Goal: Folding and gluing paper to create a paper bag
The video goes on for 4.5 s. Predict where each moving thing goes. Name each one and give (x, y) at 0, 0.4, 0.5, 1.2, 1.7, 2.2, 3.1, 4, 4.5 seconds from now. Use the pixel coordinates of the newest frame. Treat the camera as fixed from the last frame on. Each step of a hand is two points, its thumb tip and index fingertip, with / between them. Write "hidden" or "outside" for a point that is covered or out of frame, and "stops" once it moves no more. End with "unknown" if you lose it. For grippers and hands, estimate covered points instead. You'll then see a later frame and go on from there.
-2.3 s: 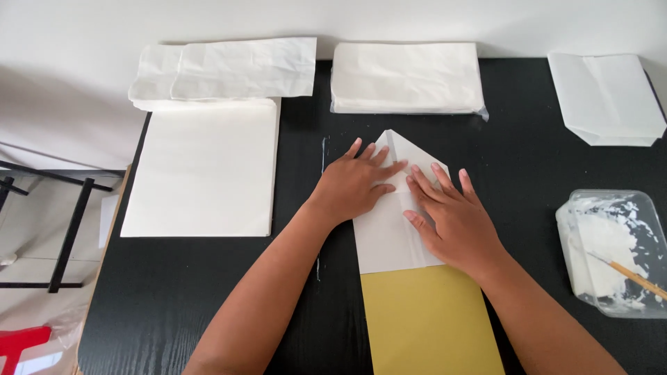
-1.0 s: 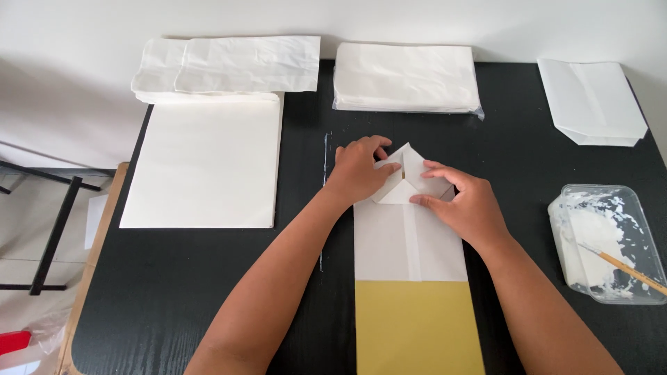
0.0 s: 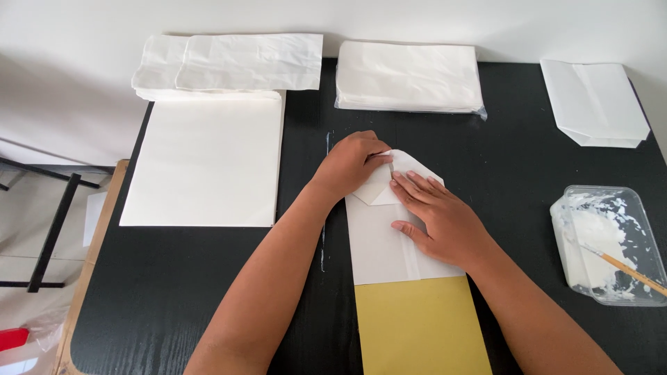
left hand: (386, 160)/(389, 154) (396, 155)/(400, 152) (397, 156)/(401, 154) (387, 172)/(398, 166) (383, 183)/(397, 175) (392, 199)/(397, 185) (390, 205)/(391, 186) (384, 204)/(382, 182) (388, 205)/(389, 185)
right hand: (392, 223)/(387, 186) (389, 224)/(387, 190) (388, 224)/(387, 191) (389, 223)/(391, 191) (390, 221)/(389, 191) (393, 223)/(388, 201) (399, 214)/(397, 183) (399, 206)/(406, 171) (402, 206)/(399, 175)

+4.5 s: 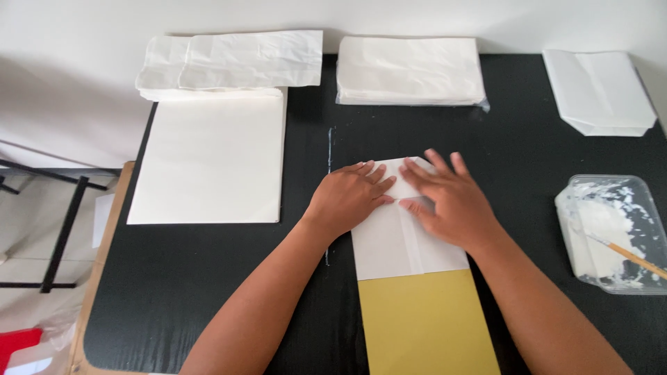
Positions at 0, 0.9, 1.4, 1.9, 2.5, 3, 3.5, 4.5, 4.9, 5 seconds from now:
wooden glue brush: (639, 262) (639, 262) (639, 262) (639, 262) (639, 262) (639, 262) (639, 262) outside outside outside
left hand: (392, 198)/(392, 179) (394, 188)/(397, 172) (391, 188)/(396, 175) (392, 188)/(398, 175) (389, 187)/(396, 174) (387, 187)/(390, 171) (393, 185)/(394, 153) (397, 180)/(399, 154) (395, 183)/(396, 163) (395, 182)/(396, 163)
right hand: (405, 200)/(401, 168) (420, 182)/(419, 155) (411, 193)/(400, 168) (417, 187)/(419, 157) (415, 188)/(409, 161) (425, 177)/(422, 152) (480, 199)/(464, 189) outside outside outside

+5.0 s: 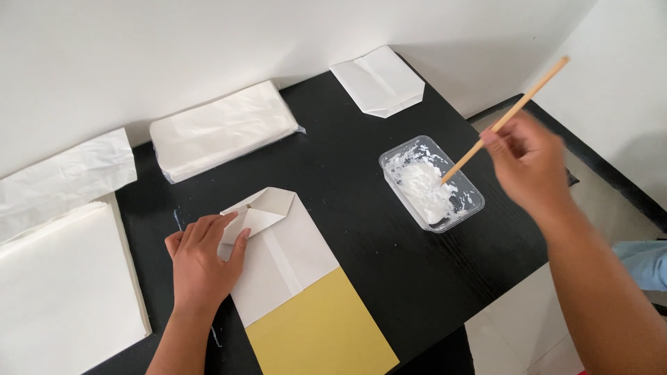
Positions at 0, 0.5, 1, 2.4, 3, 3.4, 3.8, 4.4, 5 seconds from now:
white paper bag wrapped around yellow card: (289, 286) (289, 286) (287, 287) (289, 287) (289, 289) (284, 316) stops
wooden glue brush: (501, 124) (542, 121) (544, 120) (507, 120) (526, 114) (414, 106) (323, 118) (292, 133) (273, 147)
left hand: (244, 232)/(236, 216) (244, 233)/(235, 217) (252, 239)/(237, 228) (252, 239)/(239, 227) (253, 239)/(242, 228) (260, 256)/(260, 241) (292, 269)/(272, 255) (280, 278)/(288, 258) (316, 281)/(284, 256)
right hand: (488, 132)/(489, 139) (516, 128)/(518, 138) (523, 122)/(528, 136) (493, 128)/(496, 132) (552, 91)/(547, 104) (442, 76)/(439, 93) (314, 96)/(329, 102) (275, 134)/(287, 137) (253, 154)/(262, 155)

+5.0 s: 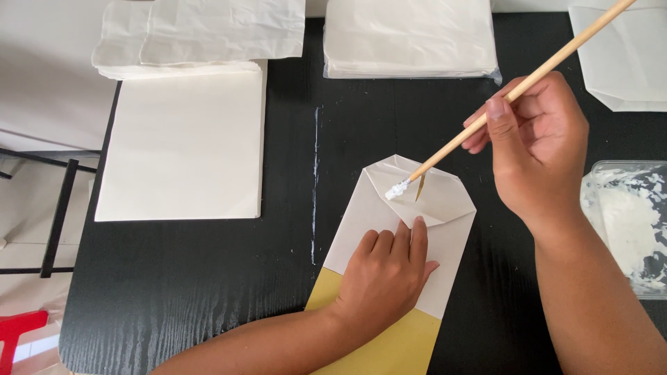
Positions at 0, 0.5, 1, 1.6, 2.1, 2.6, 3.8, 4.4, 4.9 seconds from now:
wooden glue brush: (513, 96) (512, 96) (513, 96) (504, 103) (517, 101) (518, 101) (507, 111) (539, 162) (540, 178)
left hand: (438, 265)/(421, 223) (437, 266)/(418, 221) (437, 267)/(417, 221) (436, 268)/(416, 222) (435, 268)/(417, 221) (435, 269)/(416, 222) (375, 218)/(398, 205) (391, 223)/(394, 209) (396, 218)/(396, 205)
right hand: (490, 96)/(495, 101) (487, 102)/(490, 106) (489, 102)/(491, 106) (490, 106)/(489, 109) (499, 103)/(495, 106) (499, 107)/(494, 110) (497, 108)/(495, 115) (545, 152)/(548, 151) (541, 170)/(543, 171)

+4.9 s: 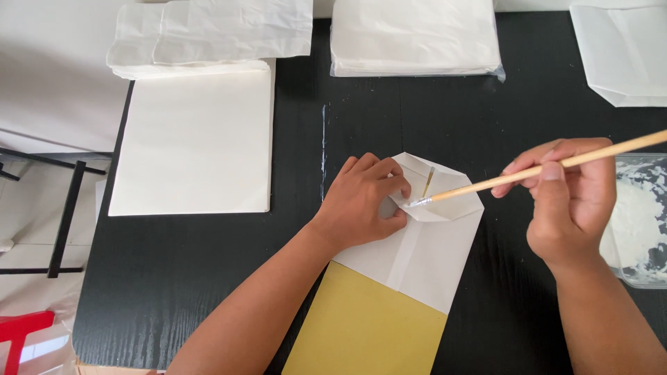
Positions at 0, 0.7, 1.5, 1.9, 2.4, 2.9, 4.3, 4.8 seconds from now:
wooden glue brush: (547, 168) (561, 177) (568, 170) (559, 173) (561, 172) outside outside (599, 124)
left hand: (404, 212)/(404, 199) (404, 211)/(405, 201) (407, 212)/(410, 206) (407, 216)/(410, 206) (408, 215)/(411, 207) (405, 213)/(415, 208) (406, 212)/(413, 206) (404, 210)/(402, 188)
right hand: (548, 160)/(551, 161) (581, 162)/(580, 162) (578, 157)/(582, 158) (561, 166)/(562, 166) (569, 165)/(569, 164) outside outside (595, 115)/(595, 116)

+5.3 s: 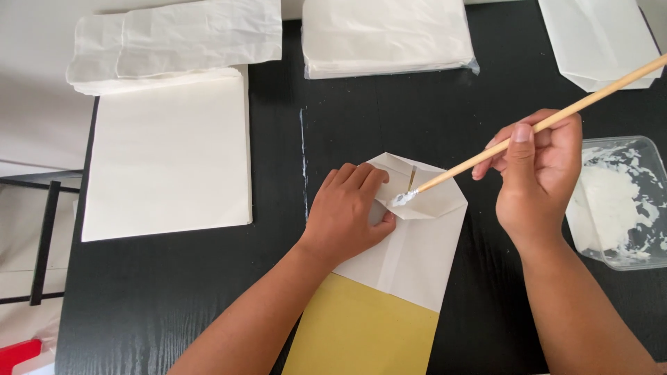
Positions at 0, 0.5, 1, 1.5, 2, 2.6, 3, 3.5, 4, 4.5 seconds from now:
wooden glue brush: (532, 129) (541, 136) (553, 145) (547, 154) (557, 155) (556, 145) (552, 141) (525, 144) (543, 143) (548, 141)
left hand: (388, 211)/(382, 184) (390, 213)/(399, 196) (392, 216)/(409, 209) (392, 215)/(409, 208) (392, 215)/(407, 208) (390, 214)/(405, 209) stops
right hand: (518, 127)/(523, 127) (537, 129)/(537, 130) (559, 132)/(559, 134) (530, 155)/(534, 151) (544, 155)/(542, 153) (541, 145)/(541, 142) (551, 127)/(548, 135) (523, 125)/(525, 135) (545, 121)/(544, 129) (546, 121)/(549, 131)

